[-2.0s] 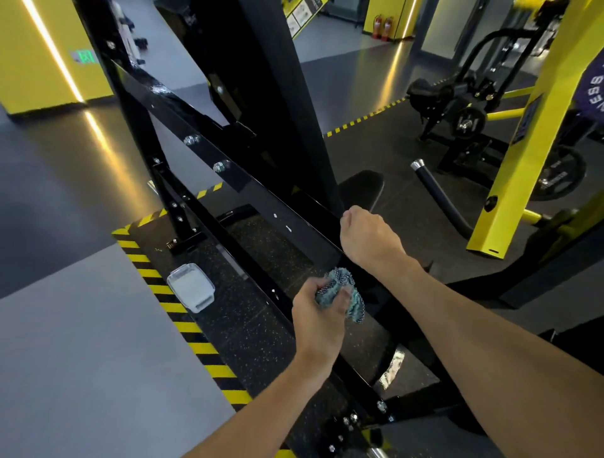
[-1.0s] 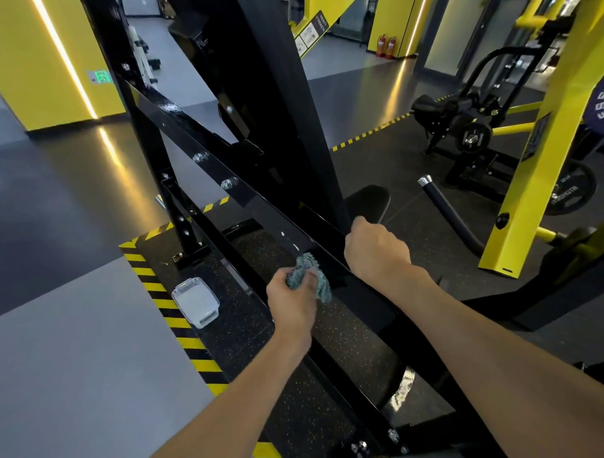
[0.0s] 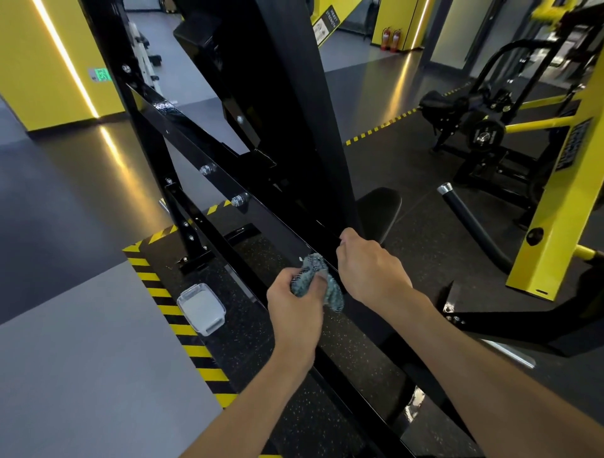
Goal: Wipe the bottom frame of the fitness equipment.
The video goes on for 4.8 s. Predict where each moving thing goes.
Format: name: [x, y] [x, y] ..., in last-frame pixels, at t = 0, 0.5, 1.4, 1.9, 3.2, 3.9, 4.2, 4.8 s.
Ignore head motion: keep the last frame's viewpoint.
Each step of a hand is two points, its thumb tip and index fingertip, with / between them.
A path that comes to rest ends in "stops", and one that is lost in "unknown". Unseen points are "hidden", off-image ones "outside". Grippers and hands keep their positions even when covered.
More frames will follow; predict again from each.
blue-grey cleaning cloth: [318, 280] [301, 263] [302, 277] [266, 238] [284, 246] [262, 235] [257, 231] [248, 214]
left hand: [319, 270]/[318, 276] [306, 257]/[304, 259] [307, 272]/[302, 274] [266, 232]/[264, 230] [287, 244]/[286, 237] [270, 232]/[266, 228] [258, 222]/[254, 221] [247, 206]/[247, 204]
right hand: [343, 242]/[342, 245] [342, 241]/[342, 241] [314, 226]/[309, 202] [314, 227]/[308, 202] [303, 209]/[301, 203] [282, 188]/[277, 178] [281, 196]/[276, 181] [261, 193]/[255, 176]

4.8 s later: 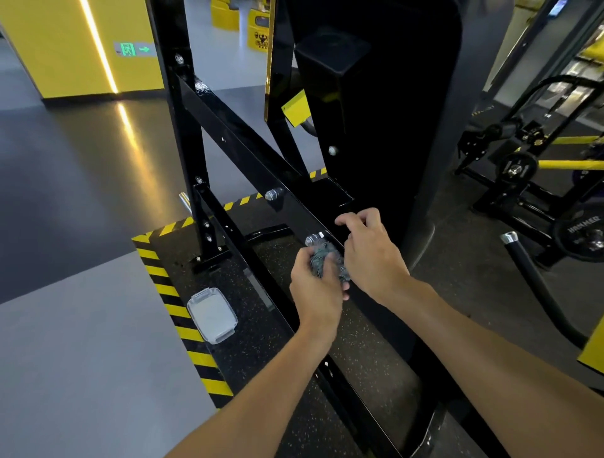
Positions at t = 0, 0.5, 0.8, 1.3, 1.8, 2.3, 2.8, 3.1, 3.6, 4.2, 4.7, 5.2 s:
blue-grey cleaning cloth: [327, 261] [303, 220] [297, 224] [329, 274] [286, 228] [276, 220] [258, 179] [261, 186] [249, 178] [245, 167] [240, 173] [231, 148]
left hand: [328, 251]/[327, 249] [303, 216]/[300, 210] [299, 220]/[297, 217] [332, 273]/[323, 271] [293, 217]/[286, 216] [279, 211]/[276, 208] [260, 180]/[258, 170] [264, 188]/[260, 178] [254, 177]/[249, 173] [249, 165]/[245, 160] [241, 168]/[242, 162] [232, 141]/[235, 140]
right hand: [346, 239]/[338, 216] [328, 200]/[312, 183] [322, 205]/[303, 186] [322, 206]/[301, 186] [311, 186]/[293, 179] [304, 192]/[294, 170] [278, 158]/[272, 142] [277, 161]/[272, 143] [267, 140]/[266, 131] [262, 143]/[264, 132] [254, 129]/[257, 126] [252, 124]/[253, 124]

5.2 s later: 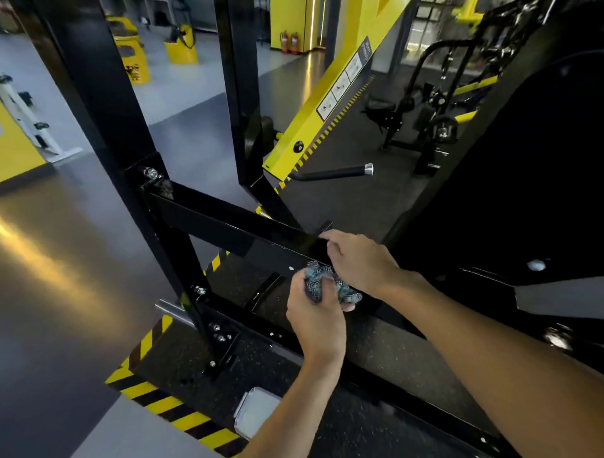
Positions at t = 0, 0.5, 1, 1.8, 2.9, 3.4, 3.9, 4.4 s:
blue-grey cleaning cloth: [329, 284] [310, 287] [299, 279] [270, 278] [280, 285] [319, 289] [292, 270] [289, 271]
left hand: [326, 275]/[326, 270] [305, 278]/[304, 271] [293, 270]/[296, 267] [265, 283]/[269, 271] [278, 282]/[268, 277] [317, 287]/[315, 278] [283, 268]/[279, 254] [287, 265]/[280, 260]
right hand: [333, 237]/[319, 231] [331, 240]/[323, 234] [314, 237]/[309, 234] [314, 236]/[306, 228] [316, 216]/[309, 209] [295, 223]/[298, 221] [292, 221]/[299, 228] [287, 207]/[296, 233]

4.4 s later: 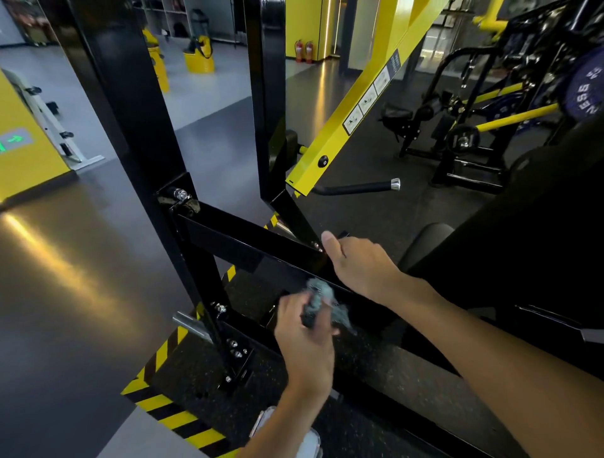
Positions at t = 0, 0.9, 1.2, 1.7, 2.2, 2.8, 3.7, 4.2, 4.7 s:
blue-grey cleaning cloth: [325, 303] [290, 285] [275, 287] [253, 267] [233, 251] [212, 251] [191, 240] [188, 267] [228, 315]
left hand: [322, 297]/[314, 291] [287, 275]/[282, 273] [271, 278]/[267, 280] [248, 259]/[250, 263] [230, 247]/[232, 252] [210, 245]/[212, 248] [187, 236]/[190, 238] [183, 259]/[185, 261] [218, 316]/[232, 318]
right hand: [324, 235]/[331, 261] [287, 229]/[279, 224] [274, 231]/[271, 229] [262, 226]/[256, 218] [247, 222]/[231, 210] [225, 218]/[212, 202] [223, 218]/[208, 201] [223, 236]/[210, 218] [220, 327]/[229, 307]

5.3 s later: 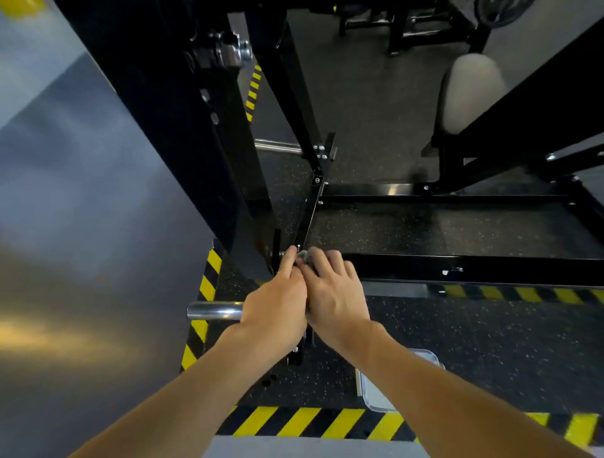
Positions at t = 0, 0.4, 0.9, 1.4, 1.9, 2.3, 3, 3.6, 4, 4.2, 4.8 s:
blue-grey cleaning cloth: [304, 257] [318, 260] [375, 252] [399, 259] [396, 261] [443, 257] [434, 260] [492, 246] [474, 285] [464, 267] [419, 263]
left hand: [291, 303]/[299, 264] [301, 295]/[308, 261] [350, 280]/[346, 258] [363, 276]/[361, 250] [383, 276]/[381, 248] [397, 281]/[392, 252] [419, 278]/[414, 251] [420, 278]/[413, 249] [470, 259]/[480, 281] [455, 268]/[460, 262] [403, 282]/[401, 247]
right hand: [303, 292]/[302, 266] [332, 290]/[318, 272] [375, 277]/[371, 256] [405, 286]/[397, 265] [405, 292]/[394, 270] [443, 285]/[438, 264] [442, 288]/[433, 270] [503, 246]/[485, 227] [484, 283]/[494, 276] [465, 291]/[464, 277] [423, 285]/[423, 262]

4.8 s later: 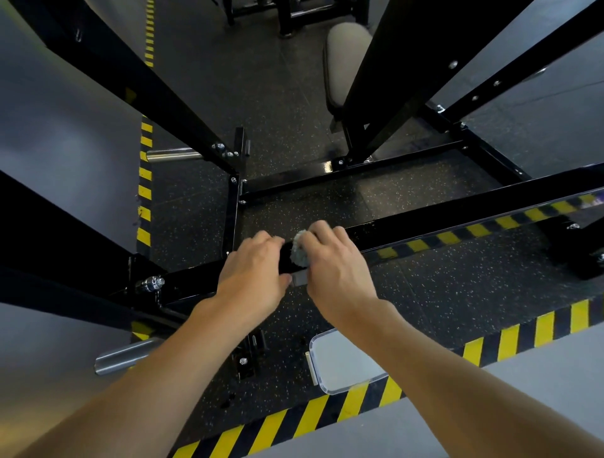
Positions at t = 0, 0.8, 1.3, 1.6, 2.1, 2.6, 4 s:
blue-grey cleaning cloth: [301, 248] [349, 232] [367, 226] [388, 219] [387, 232] [413, 206] [463, 201]
left hand: [291, 272]/[284, 236] [313, 262]/[298, 221] [342, 255]/[332, 222] [343, 252]/[333, 226] [380, 244]/[368, 216] [380, 246]/[373, 214] [411, 233]/[403, 205]
right hand: [309, 269]/[304, 246] [361, 252]/[349, 242] [385, 250]/[368, 233] [396, 244]/[384, 227] [403, 254]/[381, 242] [413, 234]/[406, 219] [466, 226]/[452, 205]

